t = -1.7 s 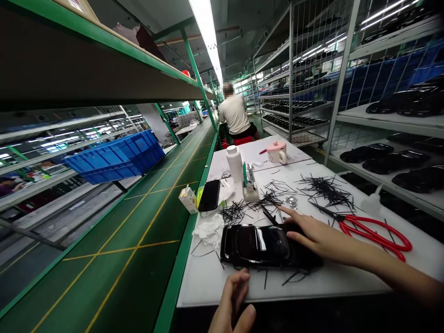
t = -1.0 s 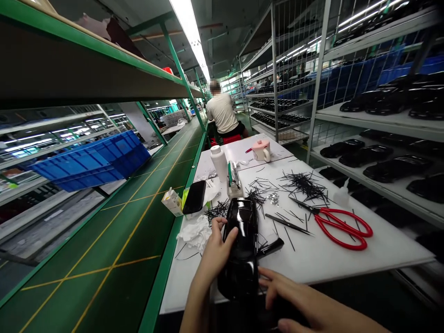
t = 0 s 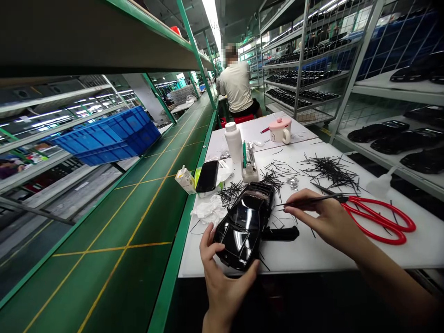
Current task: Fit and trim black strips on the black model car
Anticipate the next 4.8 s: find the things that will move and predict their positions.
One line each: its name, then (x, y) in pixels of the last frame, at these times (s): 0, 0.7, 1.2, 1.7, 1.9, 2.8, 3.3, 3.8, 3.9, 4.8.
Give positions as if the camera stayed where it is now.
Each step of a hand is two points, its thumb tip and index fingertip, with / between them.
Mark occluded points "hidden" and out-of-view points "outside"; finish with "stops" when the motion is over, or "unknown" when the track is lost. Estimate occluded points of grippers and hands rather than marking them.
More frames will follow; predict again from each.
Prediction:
black tweezers: (309, 200) (298, 209) (301, 200) (292, 202) (296, 206) (338, 192) (316, 209) (316, 209) (316, 209) hidden
left hand: (249, 257)/(225, 249) (262, 250)/(237, 240) (263, 251)/(239, 242) (249, 259)/(227, 249) (247, 258)/(229, 246) (262, 204)/(267, 205) (261, 203)/(264, 198) (264, 199)/(260, 194) (265, 200)/(262, 195) (271, 205)/(267, 204)
right hand: (287, 209)/(287, 205) (280, 208)/(279, 210) (277, 203)/(279, 207) (273, 211)/(275, 213) (275, 220)/(278, 221) (313, 197)/(315, 202) (305, 192)/(305, 195) (299, 189)/(300, 193) (297, 188)/(300, 192) (272, 200)/(276, 205)

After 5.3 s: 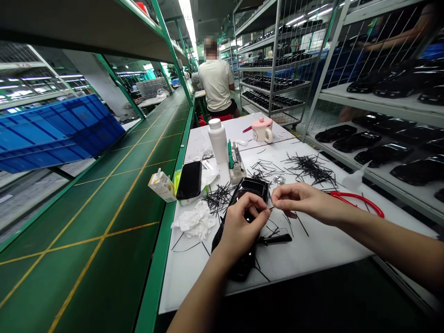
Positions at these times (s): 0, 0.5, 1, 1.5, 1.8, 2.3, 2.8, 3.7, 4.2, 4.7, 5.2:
tiny trim strip: (271, 208) (271, 208) (269, 207) (272, 209) (270, 208) (265, 208) (260, 209) (259, 222) (262, 221) (266, 220) (269, 219)
left hand: (270, 210)/(265, 211) (272, 211)/(266, 213) (272, 211)/(263, 209) (272, 214)/(260, 214) (264, 213)/(260, 216) (258, 212)/(262, 212) (258, 211)/(259, 209) (246, 207)/(244, 200) (244, 202)/(241, 199) (245, 202)/(242, 199) (265, 219)/(267, 216)
right hand: (272, 206)/(276, 210) (271, 207)/(274, 212) (272, 207)/(274, 212) (276, 208)/(276, 212) (281, 201)/(282, 208) (283, 202)/(282, 206) (266, 212)/(263, 215) (266, 224)/(262, 227) (266, 230)/(260, 232) (267, 229)/(260, 234) (274, 222)/(270, 226)

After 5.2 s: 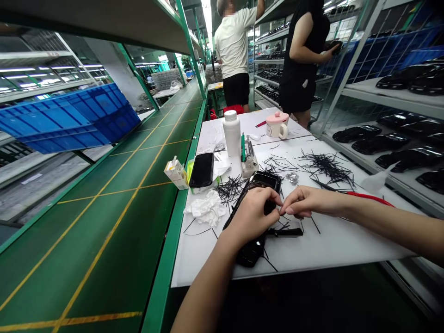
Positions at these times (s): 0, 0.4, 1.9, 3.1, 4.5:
red-handled scissors: (357, 197) (357, 197) (358, 203) (330, 223) (337, 221)
tiny trim strip: (280, 211) hidden hidden (276, 198) hidden
left hand: (276, 210)/(280, 207) (270, 205)/(276, 204) (269, 201)/(264, 204) stops
right hand: (285, 214)/(280, 218) (287, 205)/(281, 209) (358, 204)/(351, 190) (323, 230)/(315, 210) (334, 226)/(327, 205)

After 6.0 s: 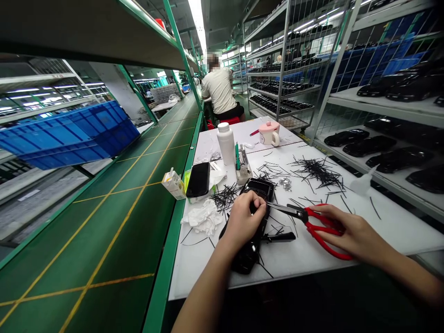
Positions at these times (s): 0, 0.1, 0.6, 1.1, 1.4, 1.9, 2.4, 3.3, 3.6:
red-handled scissors: (319, 224) (319, 223) (319, 223) (318, 225) (319, 225) (349, 198) (343, 202) stops
small translucent glue bottle: (361, 184) (361, 184) (361, 184) (361, 184) (361, 184) (361, 184) (362, 174) (280, 201) (279, 201)
right hand: (315, 230)/(308, 212) (315, 230)/(308, 212) (315, 230)/(307, 213) (315, 230)/(307, 214) (315, 232)/(308, 214) (348, 200)/(344, 189) (348, 174)/(354, 170) (266, 198)/(272, 209) (266, 196)/(272, 208)

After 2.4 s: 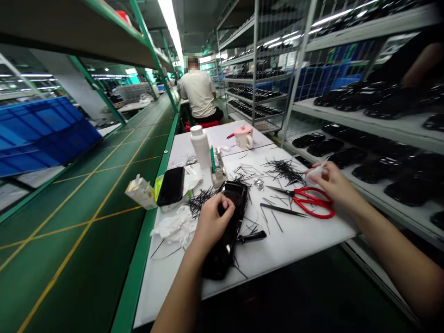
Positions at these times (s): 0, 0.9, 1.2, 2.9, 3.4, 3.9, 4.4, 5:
black tweezers: (283, 210) (283, 210) (283, 210) (283, 210) (283, 210) (281, 198) (270, 195) (269, 195)
small translucent glue bottle: (317, 173) (252, 203) (251, 203) (298, 174) (312, 174) stops
left hand: (231, 206)/(223, 210) (233, 208)/(225, 211) (232, 208)/(225, 212) (231, 208)/(224, 211) (236, 209)/(230, 215) stops
right hand: (308, 173)/(312, 169) (239, 201)/(246, 212) (239, 200)/(246, 211) (288, 175)/(285, 167) (310, 175)/(314, 168) (287, 206)/(284, 203) (251, 202)/(253, 201) (249, 202)/(254, 202)

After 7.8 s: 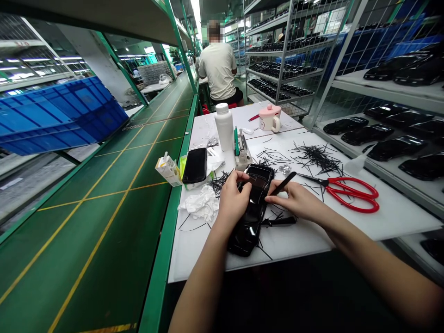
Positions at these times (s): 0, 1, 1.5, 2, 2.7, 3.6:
black tweezers: (281, 186) (296, 182) (297, 198) stops
thin pale stick: hidden hidden hidden (240, 142) (293, 173) (276, 191)
right hand: (266, 198)/(271, 200) (279, 191)/(284, 192) (274, 177)/(282, 172) (236, 145)/(238, 145) (298, 154)/(310, 163) (279, 180)/(285, 187)

